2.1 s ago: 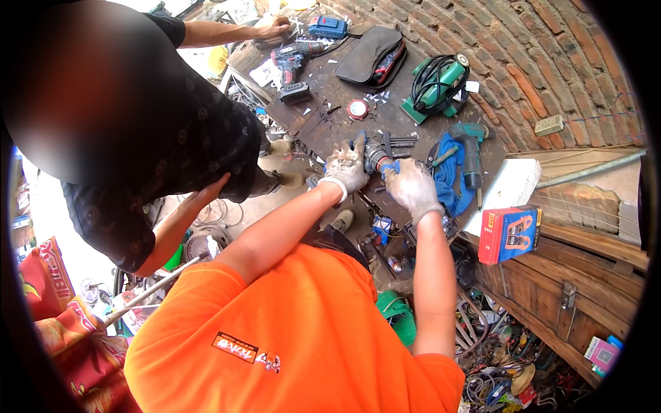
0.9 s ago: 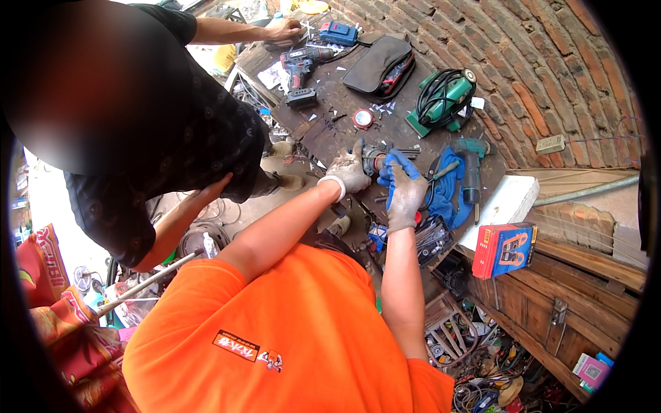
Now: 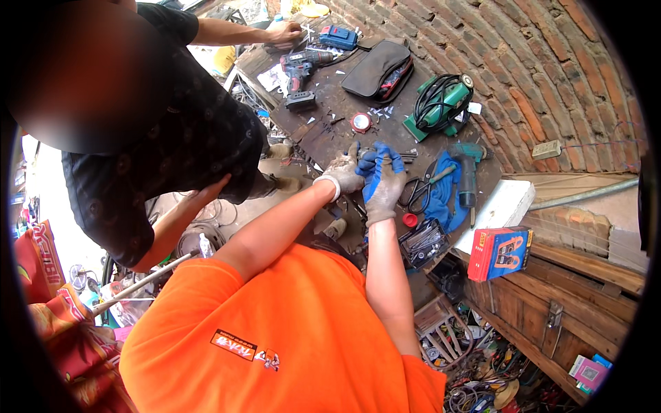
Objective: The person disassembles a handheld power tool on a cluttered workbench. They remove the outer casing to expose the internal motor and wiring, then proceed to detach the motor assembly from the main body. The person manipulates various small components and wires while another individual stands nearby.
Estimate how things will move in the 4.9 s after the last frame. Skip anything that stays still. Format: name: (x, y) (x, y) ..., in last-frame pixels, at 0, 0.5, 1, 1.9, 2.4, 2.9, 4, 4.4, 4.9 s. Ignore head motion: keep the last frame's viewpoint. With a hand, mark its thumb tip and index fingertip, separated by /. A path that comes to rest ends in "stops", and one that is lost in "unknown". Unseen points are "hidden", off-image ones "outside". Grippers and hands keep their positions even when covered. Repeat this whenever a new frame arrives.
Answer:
right hand: (384, 150)/(378, 144) (367, 160)/(369, 146) (390, 150)/(379, 146) (374, 153)/(370, 144) (389, 149)/(380, 145) (408, 161)/(407, 146) (394, 140)/(395, 142) (386, 141)/(389, 139) (362, 171)/(377, 149)

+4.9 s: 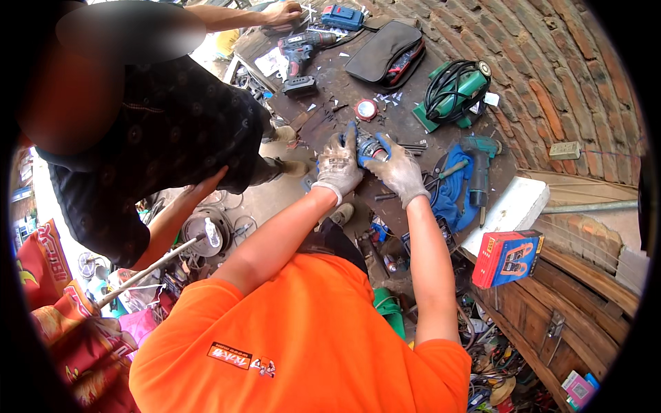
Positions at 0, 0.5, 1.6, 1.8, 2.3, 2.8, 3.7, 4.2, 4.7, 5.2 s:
gray drill casing half: hidden hidden (376, 151) (362, 161) (363, 162) (367, 162) (367, 156) stops
left hand: (359, 166)/(349, 124) (360, 167)/(349, 123) (378, 173)/(357, 122) (352, 153)/(342, 134) (339, 214)/(341, 178) (341, 201)/(342, 176) (364, 184)/(347, 157) (354, 177)/(342, 162) (354, 173)/(340, 161) (364, 177)/(354, 134)
right hand: (366, 163)/(382, 138) (378, 169)/(393, 147) (431, 164)/(447, 150) (412, 177)/(429, 164) (353, 217)/(365, 189) (351, 212)/(361, 189) (390, 169)/(406, 138) (385, 165)/(391, 142) stops

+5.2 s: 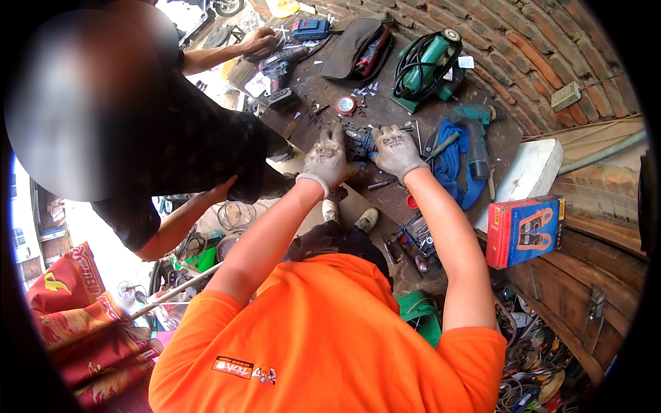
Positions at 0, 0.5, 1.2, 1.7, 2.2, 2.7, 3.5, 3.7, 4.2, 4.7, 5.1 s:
gray drill casing half: (353, 151) (336, 163) (324, 155) (296, 149) (311, 74) (326, 42) (303, 65) stops
left hand: (356, 170)/(339, 132) (357, 160)/(368, 127) (343, 157)/(341, 113) (305, 147)/(302, 105) (332, 63)/(330, 35) (332, 59)/(328, 31) (369, 156)/(342, 126) stops
right hand: (375, 155)/(378, 135) (372, 157)/(376, 139) (375, 153)/(375, 140) (380, 159)/(380, 136) (379, 168)/(383, 139) (380, 170)/(383, 139) (372, 131)/(375, 131) stops

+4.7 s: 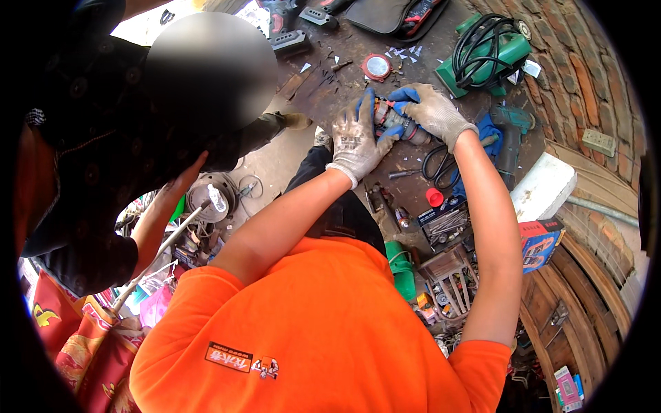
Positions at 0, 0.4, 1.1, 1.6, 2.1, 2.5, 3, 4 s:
left hand: (395, 134)/(367, 91) (395, 134)/(366, 91) (325, 124)/(325, 109) (336, 139)/(335, 121) (343, 133)/(339, 121) (320, 128)/(316, 122) (279, 161)/(267, 146) (332, 142)/(328, 127)
right hand: (402, 106)/(397, 98) (400, 103)/(400, 89) (438, 151)/(442, 137) (418, 158)/(429, 143) (412, 172)/(421, 156) (397, 173)/(404, 162) (390, 132)/(388, 141) (394, 139)/(389, 139)

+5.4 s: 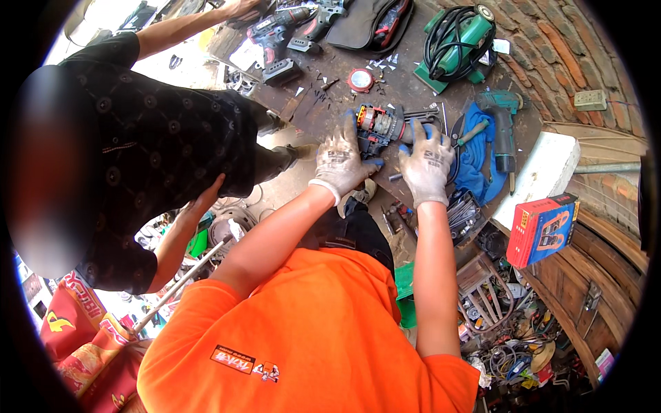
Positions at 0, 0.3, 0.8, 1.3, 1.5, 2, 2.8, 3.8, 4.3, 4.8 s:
cordless drill body with motor and chuck: (379, 125) (377, 126) (373, 134) (370, 136) (371, 132) stops
left hand: (373, 164)/(343, 112) (360, 159)/(348, 106) (355, 162)/(349, 102) (357, 157)/(349, 105) (358, 156)/(352, 103) (362, 155)/(356, 100) (365, 156)/(352, 103) stops
right hand: (405, 149)/(418, 121) (396, 151)/(408, 127) (374, 163)/(400, 137) (372, 161)/(397, 135) (373, 160)/(396, 134) (374, 157)/(397, 134) (375, 159)/(394, 136) (374, 159)/(393, 134) (381, 124)/(390, 112) (381, 126)/(389, 115)

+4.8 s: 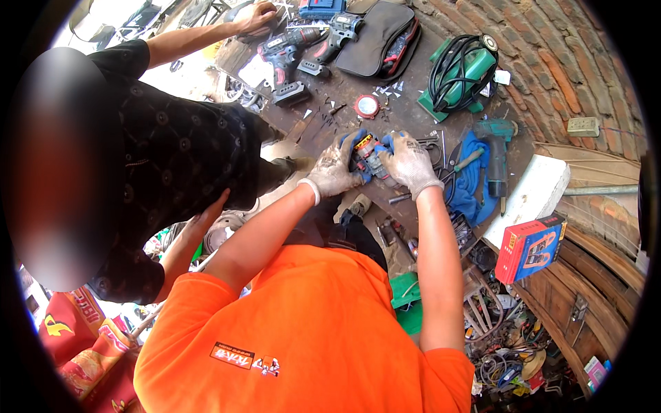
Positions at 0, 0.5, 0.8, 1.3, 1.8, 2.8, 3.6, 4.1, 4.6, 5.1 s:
small red plastic switch slider: (385, 151) (401, 121) stops
right hand: (383, 151)/(391, 140) (401, 130)/(414, 121) (372, 181)/(399, 159) (361, 176)/(390, 162) (361, 175)/(388, 162) (362, 178)/(391, 159) (369, 189)/(399, 158) (374, 187)/(393, 158) (374, 183)/(393, 159) (364, 182)/(392, 162)

